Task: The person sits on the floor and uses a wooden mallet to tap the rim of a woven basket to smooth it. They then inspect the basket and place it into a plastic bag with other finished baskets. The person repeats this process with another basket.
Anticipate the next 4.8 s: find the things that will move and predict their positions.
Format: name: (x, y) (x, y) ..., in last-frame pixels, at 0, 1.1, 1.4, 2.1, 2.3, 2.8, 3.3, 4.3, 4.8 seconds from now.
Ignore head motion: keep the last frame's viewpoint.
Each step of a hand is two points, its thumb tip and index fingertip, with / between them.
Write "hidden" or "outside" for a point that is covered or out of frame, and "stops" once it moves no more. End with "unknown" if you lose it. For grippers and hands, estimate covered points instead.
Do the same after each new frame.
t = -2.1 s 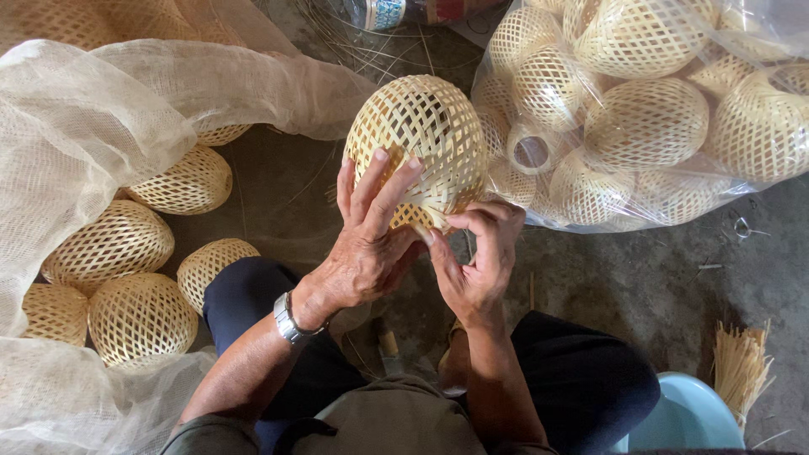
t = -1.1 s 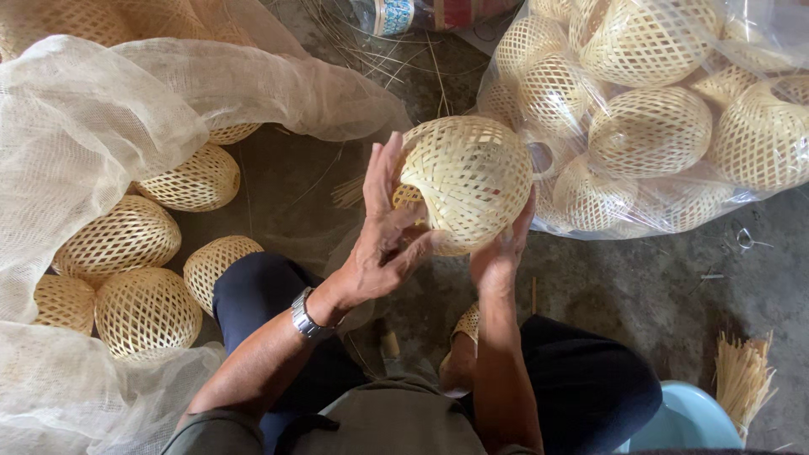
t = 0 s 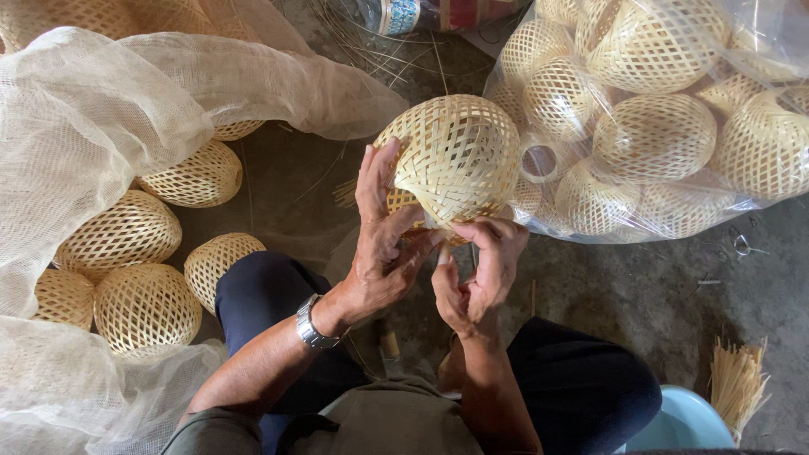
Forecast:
oval woven bamboo basket: (449, 166) (442, 157) (443, 153) (456, 172) (456, 175) (450, 163) (445, 167) (431, 160) (429, 151)

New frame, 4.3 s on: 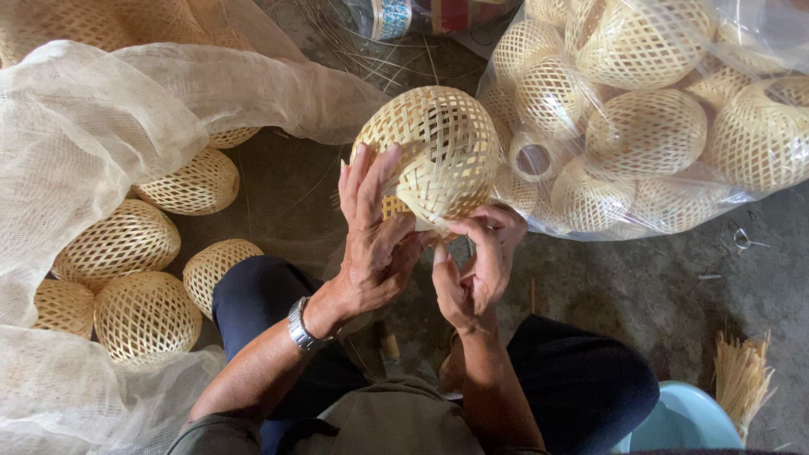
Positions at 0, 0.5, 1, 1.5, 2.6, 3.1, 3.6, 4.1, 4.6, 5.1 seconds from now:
oval woven bamboo basket: (426, 158) (424, 149) (458, 152) (431, 158) (436, 151) (433, 147) (430, 146) (428, 143) (433, 153) (437, 144)
left hand: (432, 241)/(428, 220) (434, 247)/(429, 222) (432, 249)/(426, 235) (421, 221)/(405, 221) (429, 229)/(421, 220) (430, 232)/(420, 213) (425, 232)/(424, 220) (428, 231)/(428, 215) (428, 224)/(415, 224) (431, 226)/(423, 215)
right hand: (443, 251)/(452, 223) (437, 246)/(443, 221) (507, 213)/(528, 151) (479, 217)/(500, 192) (439, 236)/(450, 207) (436, 244)/(446, 215) (443, 234)/(452, 208) (440, 240)/(449, 215) (445, 231)/(453, 210) (444, 234)/(450, 206)

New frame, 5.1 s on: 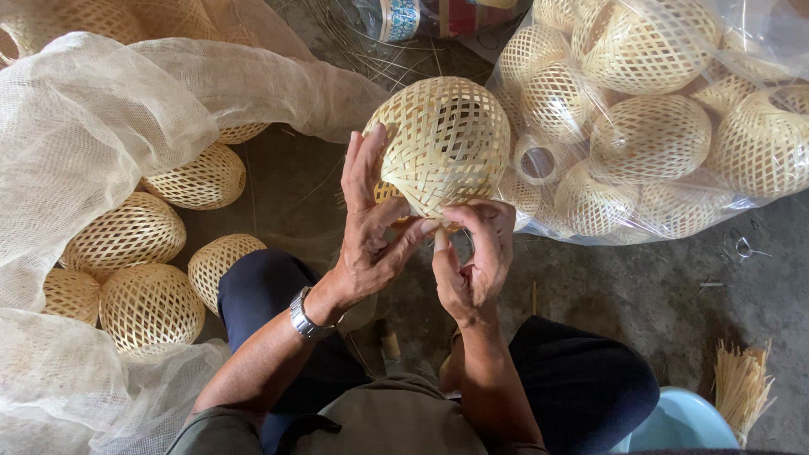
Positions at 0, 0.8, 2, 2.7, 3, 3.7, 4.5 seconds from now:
oval woven bamboo basket: (437, 149) (424, 144) (458, 162) (428, 155) stops
left hand: (433, 229)/(424, 218) (432, 233)/(421, 215) (436, 252)/(420, 233) (423, 225)/(415, 219) (424, 220)/(411, 219) (426, 223)/(414, 219) (431, 229)/(423, 219)
right hand: (445, 237)/(450, 209) (448, 237)/(449, 210) (507, 216)/(525, 155) (434, 234)/(441, 211) (433, 239)/(437, 205) (437, 237)/(447, 209) (442, 237)/(446, 212)

